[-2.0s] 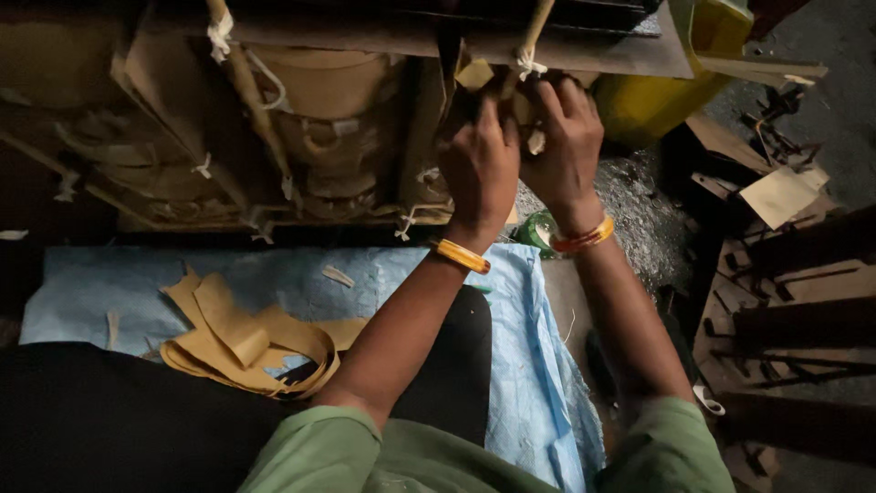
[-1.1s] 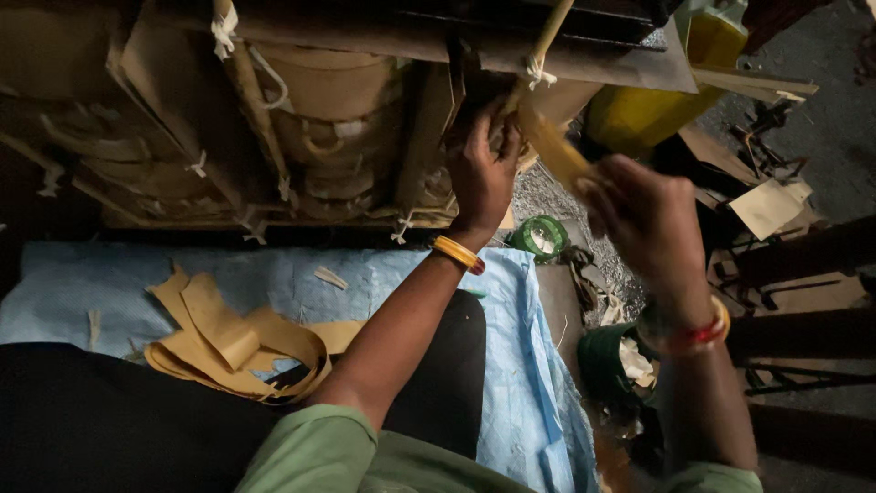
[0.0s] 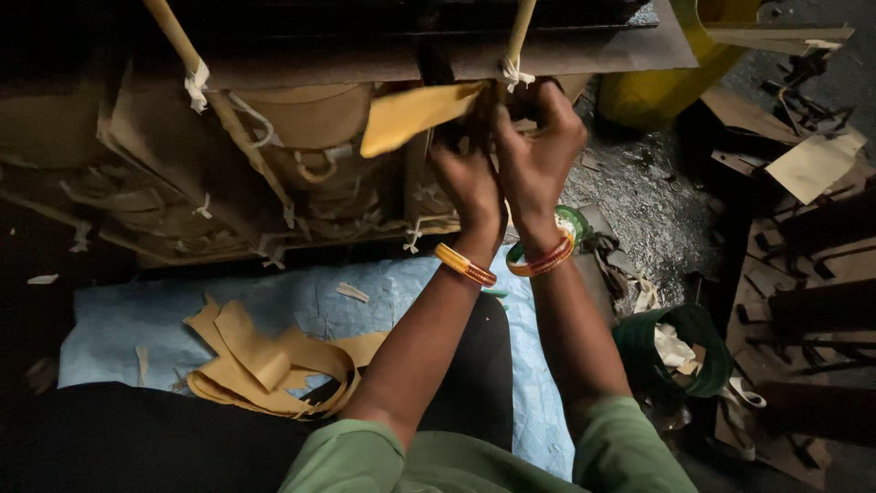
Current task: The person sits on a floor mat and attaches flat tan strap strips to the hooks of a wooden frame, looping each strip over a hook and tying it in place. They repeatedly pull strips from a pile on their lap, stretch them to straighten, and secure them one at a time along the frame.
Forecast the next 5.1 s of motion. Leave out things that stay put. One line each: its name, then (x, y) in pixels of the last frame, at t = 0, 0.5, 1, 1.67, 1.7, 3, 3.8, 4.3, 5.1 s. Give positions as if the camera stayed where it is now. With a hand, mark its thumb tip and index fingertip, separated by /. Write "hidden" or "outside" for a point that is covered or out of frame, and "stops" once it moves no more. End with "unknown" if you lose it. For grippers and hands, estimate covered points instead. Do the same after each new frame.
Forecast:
single tan paper strip: (418, 112) (431, 102) (454, 103) (440, 144) (442, 145) (511, 113) (551, 129) (461, 109) (431, 101)
left hand: (480, 124)/(465, 114) (483, 143)/(460, 123) (482, 183)/(467, 120) (513, 138)/(490, 99) (514, 138)/(492, 100) (501, 127)/(487, 117) (503, 119)/(488, 100) (457, 137)/(481, 133) (464, 143)/(459, 117)
right hand: (491, 96)/(509, 100) (483, 98)/(515, 113) (484, 95)/(514, 108) (512, 127)/(515, 98) (512, 126)/(516, 97) (507, 134)/(535, 93) (576, 159)/(585, 158) (433, 128)/(449, 133) (481, 88)/(504, 105)

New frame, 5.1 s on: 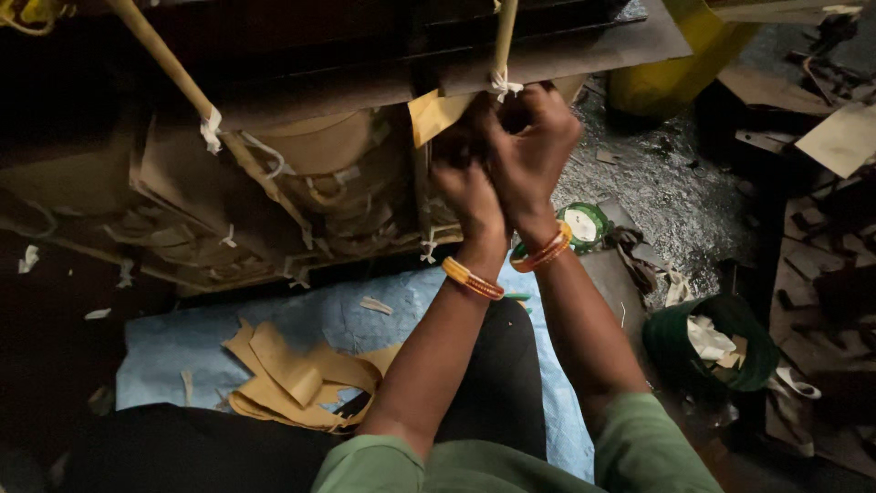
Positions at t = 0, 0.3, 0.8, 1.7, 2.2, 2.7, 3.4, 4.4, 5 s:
single tan paper strip: (438, 115) (430, 111) (441, 129) (471, 121) (474, 121) (467, 114) (475, 125) (432, 125) (429, 107)
left hand: (474, 151)/(467, 126) (492, 154)/(469, 128) (501, 135)/(486, 109) (481, 149)/(454, 105) (486, 164)/(448, 119) (457, 151)/(409, 121) (443, 128)/(405, 116) (460, 114)/(469, 113) (467, 149)/(460, 117)
right hand: (483, 98)/(508, 111) (480, 106)/(509, 117) (525, 139)/(519, 100) (476, 139)/(487, 96) (474, 138)/(495, 105) (461, 138)/(487, 96) (499, 139)/(512, 103) (494, 117)/(505, 98) (471, 104)/(493, 100)

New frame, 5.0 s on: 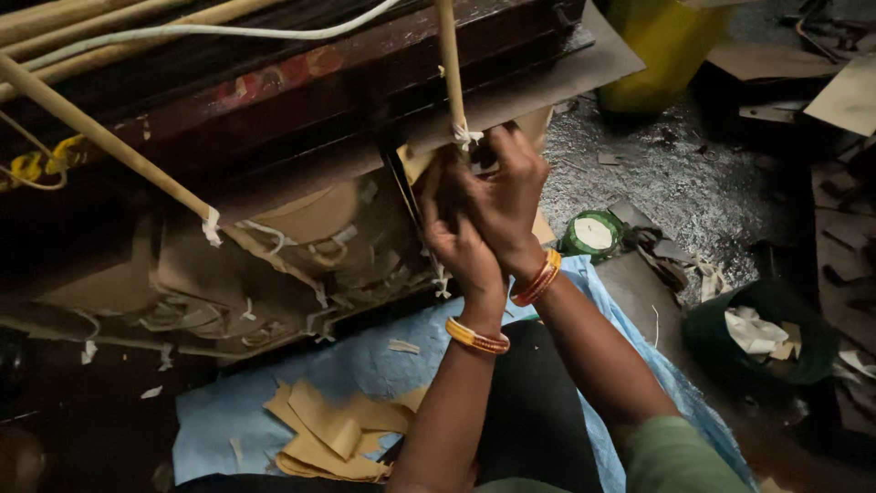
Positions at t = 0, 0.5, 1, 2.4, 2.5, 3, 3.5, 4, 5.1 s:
single tan paper strip: (418, 164) (485, 166) (478, 172) (488, 163) (498, 158) (465, 165) (446, 162) (454, 162) (457, 154)
left hand: (462, 195)/(450, 166) (471, 165)/(455, 154) (485, 181)/(450, 170) (472, 166)/(460, 148) (474, 164)/(464, 147) (470, 189)/(485, 175) (452, 167)/(464, 172) (461, 167)/(440, 150) (453, 163)/(457, 172)
right hand: (456, 155)/(477, 147) (508, 176)/(501, 139) (496, 175)/(495, 139) (492, 191)/(505, 180) (490, 177)/(514, 170) (435, 202)/(448, 191) (583, 234)/(608, 204) (597, 246)/(602, 213) (597, 237)/(601, 207)

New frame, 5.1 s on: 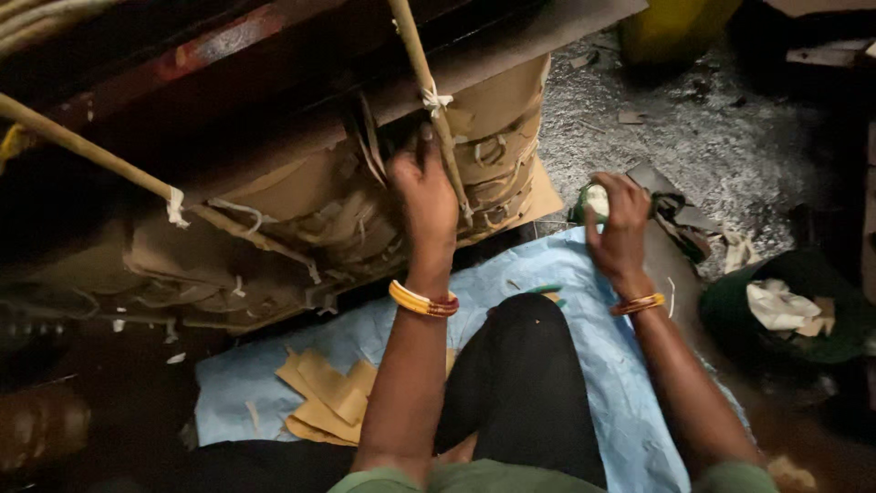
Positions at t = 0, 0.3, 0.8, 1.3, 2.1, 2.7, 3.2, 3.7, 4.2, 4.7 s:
single tan paper strip: (435, 123) (445, 124) (450, 122) (430, 129) (445, 114) (454, 113) hidden hidden hidden hidden
bundle of tan paper strips: (331, 408) (331, 408) (331, 408) (331, 408) (331, 408) (331, 408) (331, 408) (331, 408) (331, 408) (345, 437)
left hand: (429, 133)/(438, 142) (436, 130)/(449, 133) (445, 149)/(442, 131) (424, 154)/(426, 142) (438, 133)/(444, 125) (438, 226)/(429, 198) (267, 397)/(274, 385) (265, 419)/(269, 409) (271, 439)/(272, 428) (332, 443)/(324, 423)
right hand: (589, 207)/(593, 175) (479, 167)/(469, 156) (472, 155)/(449, 143) (446, 133)/(449, 138) (514, 157)/(487, 150) (483, 177)/(465, 163) unknown

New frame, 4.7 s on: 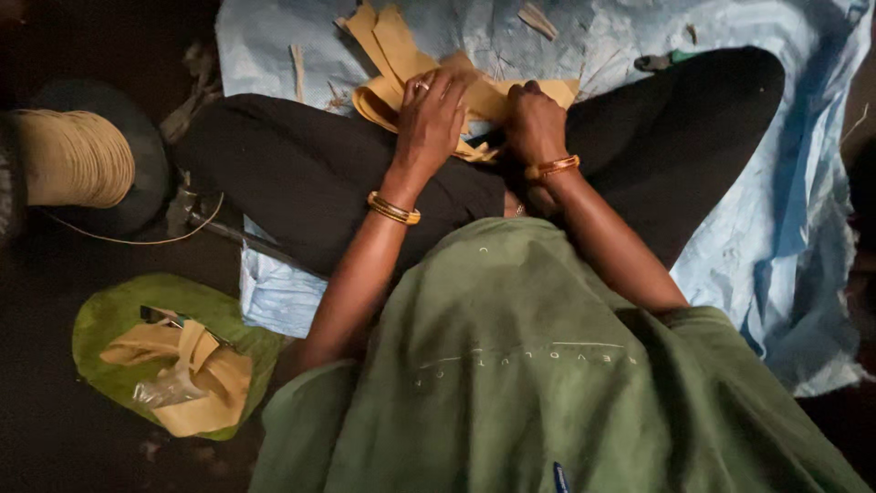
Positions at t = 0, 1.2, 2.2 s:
bundle of tan paper strips: (458, 107) (674, 3) (287, 80)
left hand: (467, 98)/(471, 65) (612, 54)/(650, 10) (281, 67)/(265, 25)
right hand: (501, 114)/(510, 92) outside (462, 93)/(462, 81)

